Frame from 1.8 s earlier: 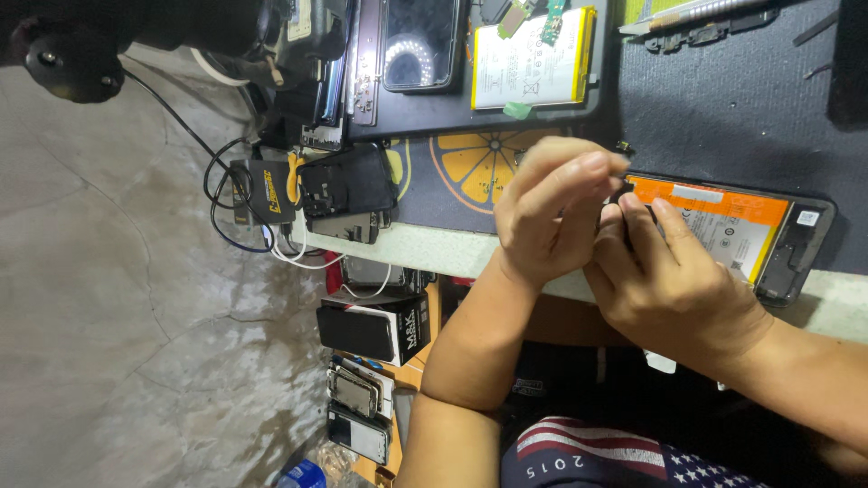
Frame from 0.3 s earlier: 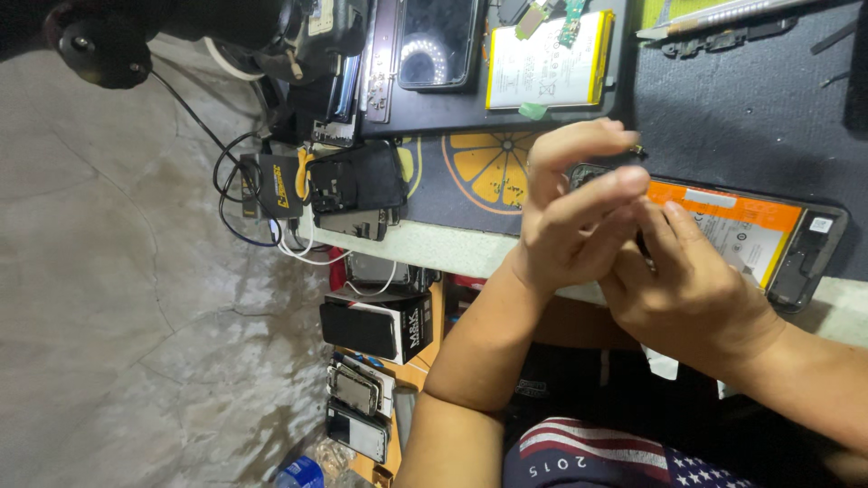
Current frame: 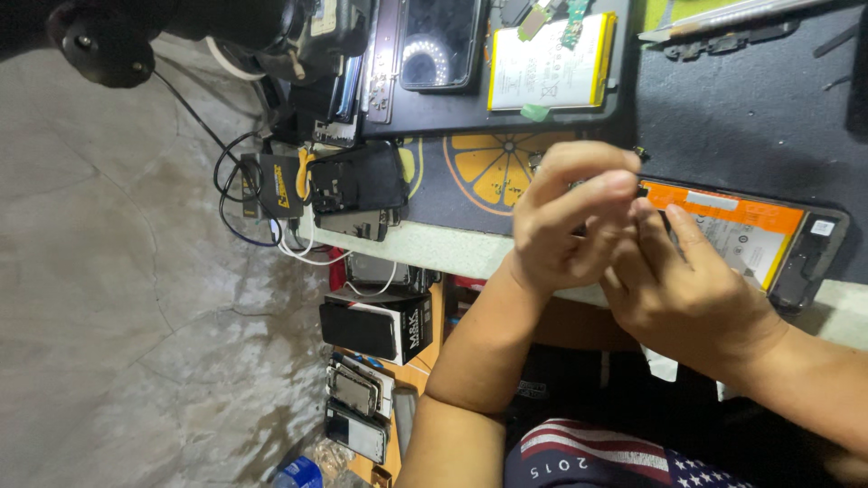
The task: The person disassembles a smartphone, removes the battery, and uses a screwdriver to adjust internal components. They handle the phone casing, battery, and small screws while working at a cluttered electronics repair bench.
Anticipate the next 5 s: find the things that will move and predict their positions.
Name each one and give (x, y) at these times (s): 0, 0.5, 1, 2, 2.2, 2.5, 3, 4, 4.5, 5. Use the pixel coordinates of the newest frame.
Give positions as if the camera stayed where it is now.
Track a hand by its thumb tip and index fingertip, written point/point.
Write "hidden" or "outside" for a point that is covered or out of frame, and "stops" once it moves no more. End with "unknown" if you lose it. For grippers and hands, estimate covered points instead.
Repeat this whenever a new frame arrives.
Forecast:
red-capped precision screwdriver: (632, 190) (635, 192) (581, 186) (461, 172) (464, 171) (462, 176) (499, 152) (509, 151) (516, 160) (524, 178)
opened smartphone with orange battery: (720, 237) (719, 238) (717, 243) (681, 228) (683, 228) (689, 231) (686, 221) (692, 225) stops
left hand: (630, 196)/(614, 176) (632, 198)/(623, 180) (576, 183)/(535, 162) (484, 179)/(427, 162) (483, 177)/(427, 161) (482, 174)/(411, 152) (520, 150)/(450, 114) (536, 152)/(462, 119) (547, 163)/(469, 133) (552, 179)/(476, 161)
right hand: (619, 260)/(622, 219) (620, 265)/(620, 225) (619, 263)/(611, 229) (607, 262)/(605, 231) (607, 261)/(607, 233) (613, 260)/(609, 227) (613, 254)/(603, 220) (611, 257)/(607, 221) (605, 252)/(616, 234) (612, 252)/(621, 232)

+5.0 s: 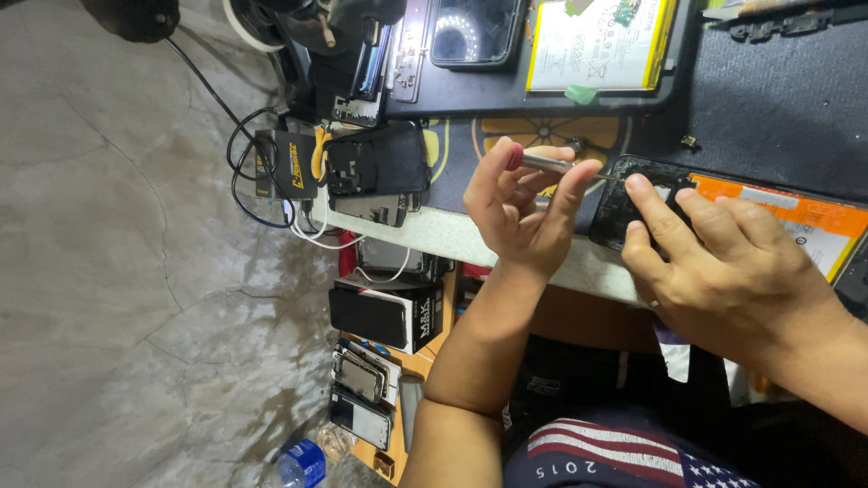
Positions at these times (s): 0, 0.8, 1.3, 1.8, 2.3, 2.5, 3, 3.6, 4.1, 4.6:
red-capped precision screwdriver: (557, 165) (579, 177) (611, 168) (583, 166) (588, 176) (590, 176) (593, 177) (615, 178) (614, 175) (604, 171)
left hand: (586, 168)/(507, 145) (610, 178)/(546, 162) (622, 172)/(589, 154) (613, 166)/(560, 151) (617, 173)/(562, 163) (620, 173)/(565, 164) (623, 174)/(569, 165) (629, 181)/(593, 158) (619, 176)/(597, 156) (606, 177)/(584, 154)

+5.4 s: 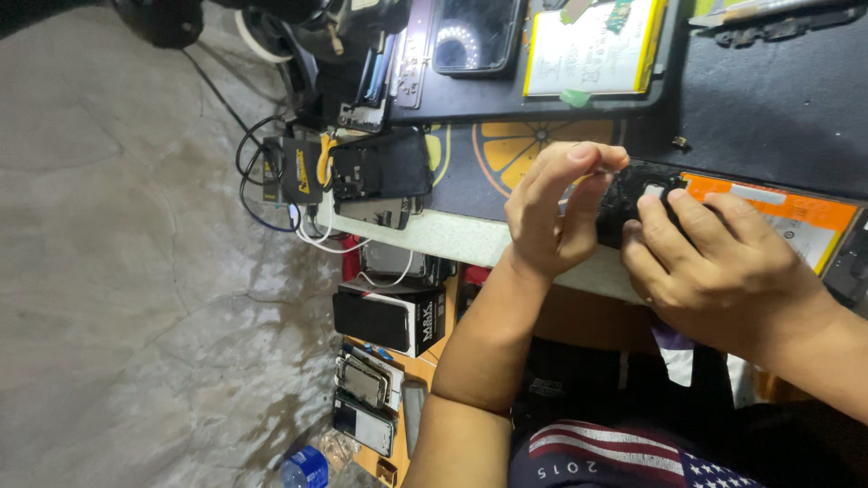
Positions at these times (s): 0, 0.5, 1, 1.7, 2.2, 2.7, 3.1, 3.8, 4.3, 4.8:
red-capped precision screwdriver: (599, 168) (609, 167) (609, 175) (566, 178) (470, 169) (470, 160) (481, 153) (498, 166) (513, 166) (520, 162)
opened smartphone with orange battery: (730, 226) (730, 223) (727, 224) (732, 224) (711, 216) (712, 211) (715, 213) (716, 210) stops
left hand: (613, 170)/(597, 147) (620, 167)/(595, 149) (627, 175)/(603, 162) (582, 169)/(544, 156) (489, 170)/(417, 164) (499, 160)/(432, 148) (506, 154)/(446, 139) (503, 168)/(442, 141) (516, 164)/(458, 144) (521, 160)/(462, 137)

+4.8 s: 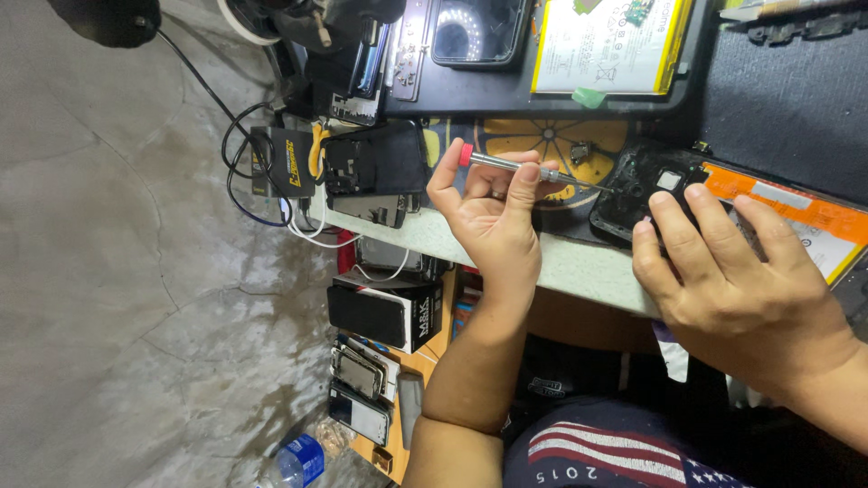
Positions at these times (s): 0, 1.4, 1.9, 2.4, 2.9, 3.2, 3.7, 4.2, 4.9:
red-capped precision screwdriver: (525, 169) (580, 200) (588, 192) (601, 198) (596, 200) (597, 190) (598, 191) (613, 203) (607, 202)
left hand: (526, 168)/(465, 142) (596, 198)/(555, 186) (608, 192)/(571, 175) (617, 193)/(578, 187) (612, 199)/(581, 186) (620, 202)/(576, 177) (613, 188)/(592, 175) (625, 200)/(592, 189) (616, 200)/(592, 191)
right hand: (661, 258)/(654, 222) (640, 269)/(624, 193) (646, 263)/(632, 204) (655, 267)/(646, 228) stops

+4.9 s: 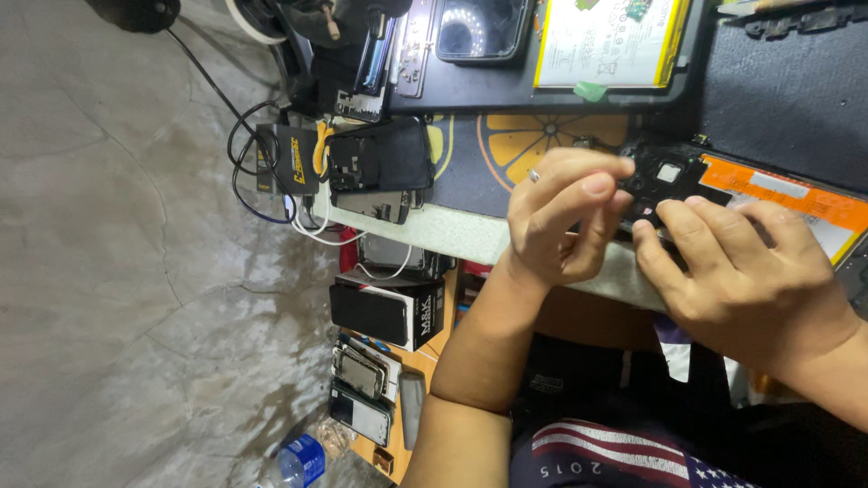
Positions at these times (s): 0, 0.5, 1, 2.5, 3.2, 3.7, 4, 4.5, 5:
red-capped precision screwdriver: (610, 190) (586, 179) (470, 179) (565, 151) (602, 138) (610, 138) (612, 144) (643, 188) (659, 197)
opened smartphone with orange battery: (735, 216) (730, 217) (726, 222) (733, 218) (751, 217) stops
left hand: (619, 189)/(596, 177) (592, 177)/(563, 160) (496, 179)/(425, 165) (593, 162)/(503, 114) (642, 142)/(554, 86) (650, 142)/(564, 92) (653, 150)/(568, 102) (681, 186)/(614, 164) (683, 198)/(645, 183)
right hand: (658, 254)/(652, 223) (657, 250)/(650, 223) (661, 252)/(647, 231) (655, 253)/(656, 228) (663, 256)/(661, 232) (664, 254)/(663, 232) (669, 248)/(672, 230) (671, 248)/(672, 223) (676, 246)/(668, 223)

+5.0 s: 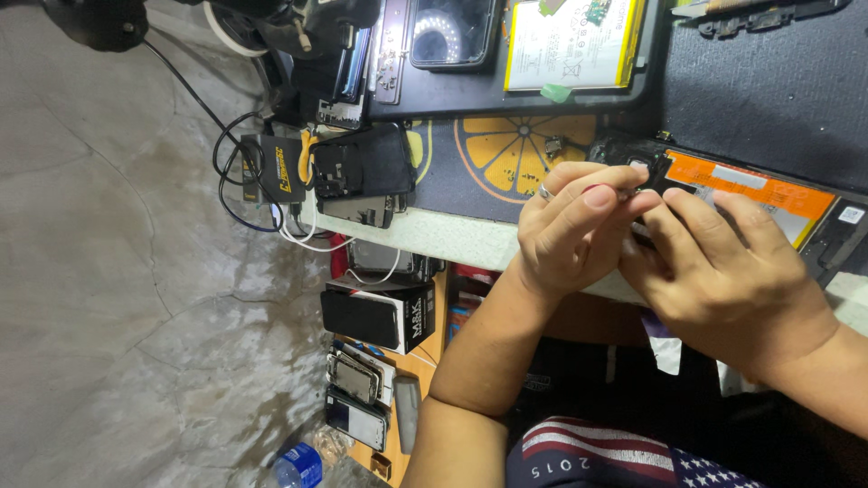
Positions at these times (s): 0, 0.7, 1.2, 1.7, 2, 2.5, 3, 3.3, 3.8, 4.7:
red-capped precision screwdriver: (624, 194) (635, 194) (634, 201) (634, 189) (641, 199) (645, 186) (635, 196) (639, 193) (636, 184) (434, 179)
opened smartphone with orange battery: (712, 209) (712, 211) (713, 213) (719, 211) (723, 210) (725, 210) (721, 211) (719, 210) (724, 214) (693, 212)
left hand: (651, 194)/(605, 182) (647, 213)/(632, 196) (641, 195)/(636, 183) (644, 188)/(620, 176) (649, 200)/(637, 184) (650, 203)/(634, 184) (634, 199)/(624, 180) (641, 189)/(631, 174) (652, 197)/(646, 179) (449, 180)/(382, 164)
right hand: (646, 241)/(638, 219) (642, 253)/(640, 231) (647, 256)/(637, 229) (646, 250)/(642, 229) (643, 252)/(641, 225) (645, 250)/(651, 229) (643, 251)/(640, 227) (644, 250)/(641, 227) (650, 248)/(637, 221) (643, 252)/(619, 226)

